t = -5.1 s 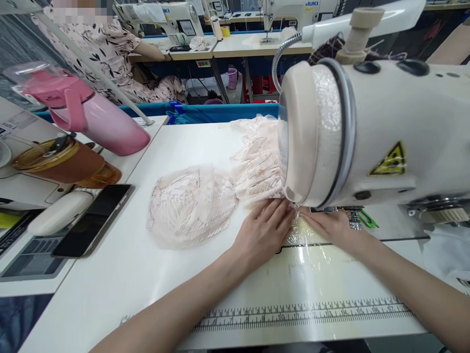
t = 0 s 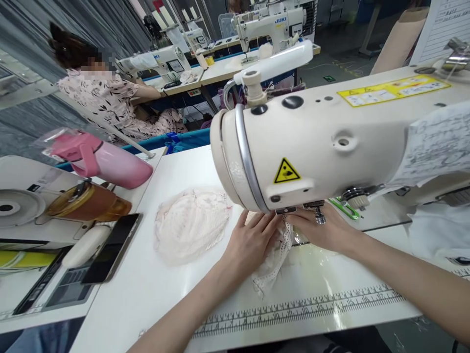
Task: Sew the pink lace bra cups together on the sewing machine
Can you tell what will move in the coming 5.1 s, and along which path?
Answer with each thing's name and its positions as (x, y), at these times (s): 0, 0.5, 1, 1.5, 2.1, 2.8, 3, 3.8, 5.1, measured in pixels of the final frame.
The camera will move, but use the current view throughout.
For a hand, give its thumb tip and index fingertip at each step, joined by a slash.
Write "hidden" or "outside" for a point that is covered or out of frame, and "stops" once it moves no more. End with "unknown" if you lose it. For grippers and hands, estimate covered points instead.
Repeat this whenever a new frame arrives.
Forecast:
pink lace bra cup: (274, 253) (274, 233) (277, 232) (279, 238) (276, 236) (280, 232) (279, 230) (264, 223) (269, 217)
left hand: (278, 230)/(285, 212) (246, 266)/(261, 258) (270, 229)/(277, 235) (270, 238)/(286, 221) (264, 236)/(283, 218) (272, 239)/(285, 217) (270, 237)/(285, 218) (257, 236)/(276, 220) (277, 241)/(281, 217)

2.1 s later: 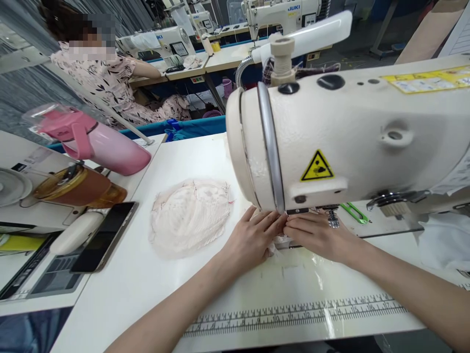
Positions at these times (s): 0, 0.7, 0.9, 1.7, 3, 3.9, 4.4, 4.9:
pink lace bra cup: (279, 235) (283, 232) (283, 229) (266, 221) (272, 215) (270, 213) (264, 209) (261, 205)
left hand: (267, 235)/(287, 217) (275, 239)/(289, 216) (273, 237)/(289, 218) (259, 234)/(280, 218) (279, 240)/(285, 216) (266, 231)/(279, 219) (274, 237)/(266, 245) (275, 239)/(267, 251)

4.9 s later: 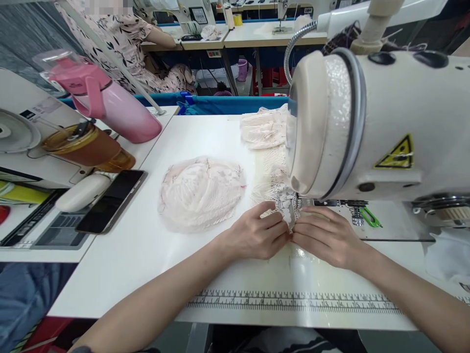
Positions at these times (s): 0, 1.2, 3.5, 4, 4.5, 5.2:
pink lace bra cup: (278, 192) (276, 193) (268, 182) (269, 179) stops
left hand: (290, 228)/(278, 238) (287, 230)/(298, 211) (284, 218)/(294, 211) stops

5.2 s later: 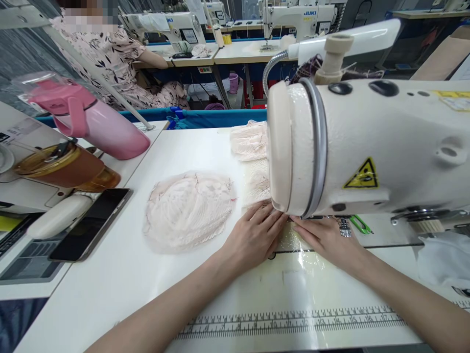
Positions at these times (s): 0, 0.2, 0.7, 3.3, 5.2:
pink lace bra cup: (189, 210) (189, 210) (189, 210) (291, 284) (286, 261)
left hand: (279, 231)/(287, 219) (280, 231)/(287, 220) (280, 230)/(287, 213) (288, 258)/(304, 240) (287, 242)/(293, 220)
right hand: (299, 229)/(292, 215) (299, 230)/(291, 216) (305, 231)/(287, 223) (312, 219)/(302, 214) unknown

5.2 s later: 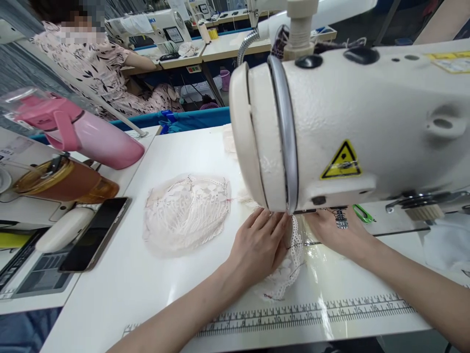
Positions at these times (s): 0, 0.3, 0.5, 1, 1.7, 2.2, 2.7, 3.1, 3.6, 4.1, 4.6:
pink lace bra cup: (285, 257) (284, 257) (284, 257) (283, 249) (282, 231) (278, 231) (281, 235) (281, 234) (280, 233) (276, 224) (277, 224)
left hand: (286, 238)/(291, 215) (286, 236)/(293, 214) (285, 236)/(294, 214) (290, 246)/(298, 234) (284, 265)/(280, 249) (283, 245)/(288, 248) (285, 251)/(295, 242) (285, 249)/(298, 239) (283, 247)/(293, 239) (267, 236)/(280, 229) (268, 232)/(281, 225)

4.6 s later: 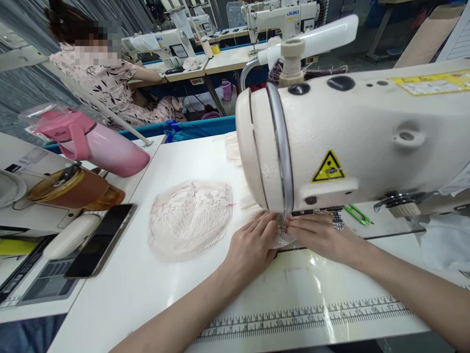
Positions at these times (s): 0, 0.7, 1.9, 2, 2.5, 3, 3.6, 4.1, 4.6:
pink lace bra cup: (278, 227) (280, 227) (269, 218) (270, 218) (268, 216) (272, 217) (272, 214) (268, 210) (265, 207)
left hand: (270, 236)/(282, 228) (283, 238)/(292, 220) (276, 235)/(288, 231) (270, 236)/(287, 221) (274, 237)/(285, 220) (279, 238)/(288, 220) (284, 237)/(293, 220) (277, 236)/(286, 222) (272, 230)/(280, 220)

